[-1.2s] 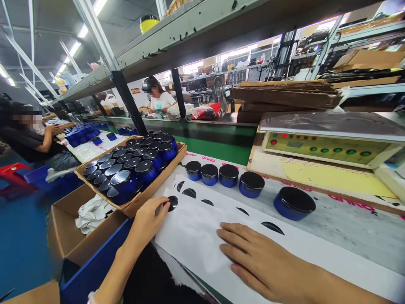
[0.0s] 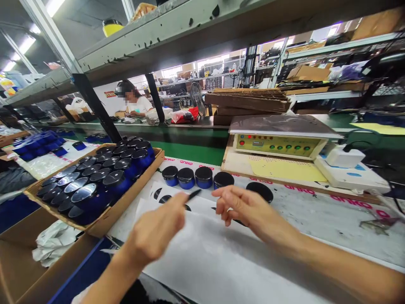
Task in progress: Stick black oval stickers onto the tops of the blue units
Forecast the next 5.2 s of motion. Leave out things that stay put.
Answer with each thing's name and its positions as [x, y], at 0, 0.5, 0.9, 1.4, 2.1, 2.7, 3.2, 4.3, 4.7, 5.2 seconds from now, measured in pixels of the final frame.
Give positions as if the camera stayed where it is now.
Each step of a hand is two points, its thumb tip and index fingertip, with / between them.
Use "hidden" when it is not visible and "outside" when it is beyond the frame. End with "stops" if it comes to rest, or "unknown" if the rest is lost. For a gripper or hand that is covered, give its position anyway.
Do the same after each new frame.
black oval sticker: [193, 194] [280, 172] [252, 195] [229, 210] [231, 213] [235, 217] [238, 222] hidden hidden hidden
blue unit with black top: [259, 192] [264, 196] [237, 228] [235, 227] [236, 228] [238, 228] [238, 229] [210, 149] [201, 144] [204, 148]
blue unit with black top: [170, 176] [170, 176] [170, 176] [170, 176] [170, 176] [170, 176] [170, 176] [171, 143] [159, 143] [166, 140]
blue unit with black top: [186, 177] [186, 177] [186, 177] [186, 177] [186, 177] [186, 177] [186, 177] [185, 146] [175, 143] [177, 143]
left hand: [176, 210]/[182, 201] [275, 211]/[263, 181] [246, 249]/[224, 196] [244, 248]/[223, 194] [243, 246]/[225, 197] [245, 249]/[237, 207] [241, 246]/[235, 214] [186, 143]/[181, 138] [175, 142]/[171, 139] [209, 147]/[207, 143]
right hand: [222, 203]/[214, 207] [289, 171]/[283, 167] [260, 197]/[265, 206] [239, 203]/[247, 216] [240, 208]/[248, 220] [247, 214]/[253, 223] [254, 263]/[230, 206] [207, 148]/[208, 143] [197, 151]/[199, 148] [202, 184]/[201, 165]

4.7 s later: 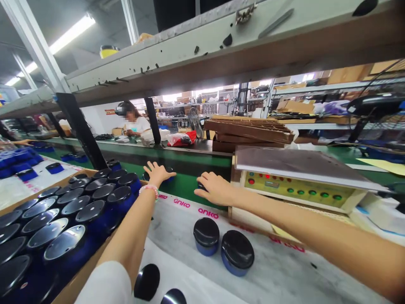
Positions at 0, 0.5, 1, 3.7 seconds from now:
blue unit with black top: [202, 184] [204, 186] [190, 185] hidden
blue unit with black top: [149, 175] [156, 179] hidden hidden
blue unit with black top: [206, 236] [204, 234] [203, 176] hidden
left hand: [169, 171]/[165, 168] [210, 184]/[208, 178] [175, 161]/[173, 157] unknown
right hand: [196, 193]/[199, 186] [204, 255]/[201, 216] [203, 185]/[202, 174] unknown

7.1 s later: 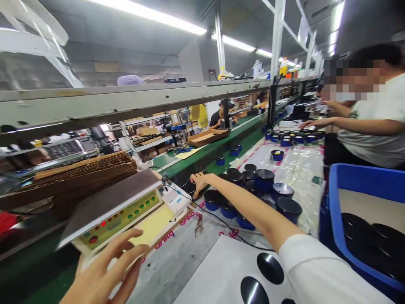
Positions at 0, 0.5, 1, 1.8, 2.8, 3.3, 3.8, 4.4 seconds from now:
blue unit with black top: [190, 187] [191, 185] [252, 144] [269, 169] hidden hidden hidden hidden
blue unit with black top: hidden hidden [203, 174] [206, 175] [219, 206] [257, 218] [268, 232] [254, 198]
blue unit with black top: hidden hidden [223, 156] [223, 156] [197, 171] [223, 145] [306, 214] [278, 182]
left hand: [133, 266]/[149, 247] [182, 202]/[186, 203] [198, 176]/[194, 171] [213, 178]/[203, 172] [223, 215]/[213, 195] [254, 220]/[251, 208] [281, 249]/[268, 218] [260, 209]/[253, 184]
right hand: [194, 185]/[193, 181] [192, 187]/[190, 182] [251, 151]/[246, 139] [265, 166]/[259, 167] [199, 172]/[196, 169] [221, 158]/[212, 145] [317, 233]/[281, 213] [270, 193]/[260, 175]

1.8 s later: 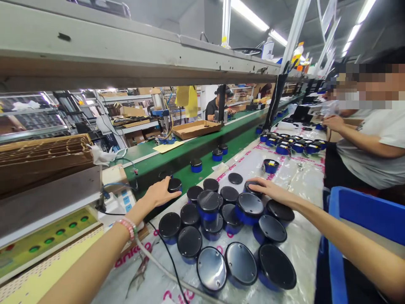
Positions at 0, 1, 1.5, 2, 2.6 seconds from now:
blue unit with black top: [173, 186] [161, 265] outside outside [220, 259]
blue unit with black top: [196, 165] [161, 179] [181, 163] outside [264, 262]
left hand: [181, 192]/[171, 181] [160, 289]/[160, 238] outside/[212, 276] outside/[236, 293] [225, 288]/[224, 228]
right hand: [250, 185]/[243, 183] [167, 179]/[166, 174] [182, 179]/[174, 153] outside/[259, 301] [248, 252]/[238, 215]

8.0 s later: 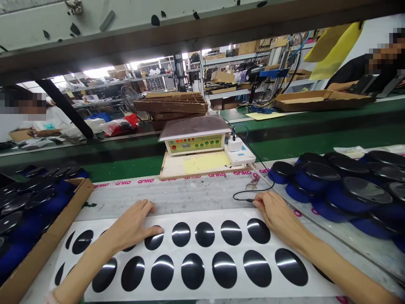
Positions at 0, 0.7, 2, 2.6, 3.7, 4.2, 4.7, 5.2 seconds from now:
sheet of black oval stickers: [187, 253] [185, 259] [272, 257] stops
black test cable: [253, 194] [258, 197] [322, 214] [286, 213] [285, 208] [298, 210] [311, 211] [309, 214]
blue unit with black top: [281, 172] [281, 172] [279, 191] [241, 209] [260, 220] [225, 187] [220, 187] [220, 187]
blue unit with black top: hidden hidden [288, 171] [288, 171] [288, 171] [288, 171] [289, 173] [271, 205]
left hand: [161, 228]/[154, 215] [131, 222]/[119, 232] [327, 192]/[317, 182] [260, 211]/[250, 196] [272, 245]/[288, 236] [244, 191]/[238, 167] [307, 179]/[292, 157] [306, 237]/[271, 183]
right hand: [256, 203]/[257, 206] [279, 200]/[278, 198] [349, 243]/[335, 222] [290, 235]/[284, 243] [284, 241]/[275, 249] [307, 236]/[293, 225] [337, 238]/[329, 231] [315, 232]/[311, 236]

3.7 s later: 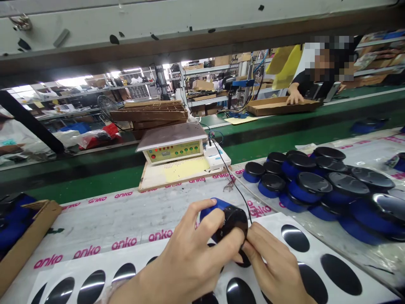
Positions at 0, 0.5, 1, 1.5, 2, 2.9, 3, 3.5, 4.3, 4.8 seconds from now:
black test cable: [246, 207] [259, 207] [266, 207] [258, 210] [235, 189] [272, 211] [271, 213] [285, 222] [272, 221] [242, 194]
blue unit with black top: [225, 221] [202, 192] [196, 193] stops
blue unit with black top: [254, 171] [254, 171] [251, 174] [229, 206] [250, 225] [218, 182] [215, 184] stops
blue unit with black top: [309, 187] [309, 187] [309, 187] [309, 187] [309, 187] [309, 187] [309, 187] [300, 188] [241, 218] [250, 230]
left hand: [231, 244]/[241, 233] [218, 194]/[212, 171] [263, 177]/[253, 159] [253, 232]/[230, 186] [249, 244]/[277, 251] [224, 192]/[224, 171] [227, 190]/[226, 172] [325, 197]/[303, 171] [253, 239]/[229, 186] [261, 253]/[268, 260]
right hand: [245, 239]/[238, 247] [267, 230]/[256, 221] [286, 228]/[279, 222] [262, 226]/[259, 230] [264, 243]/[248, 230] [281, 236]/[272, 235] [287, 243]/[277, 242] [306, 242]/[290, 245] [277, 243]/[281, 270] [263, 244]/[253, 243]

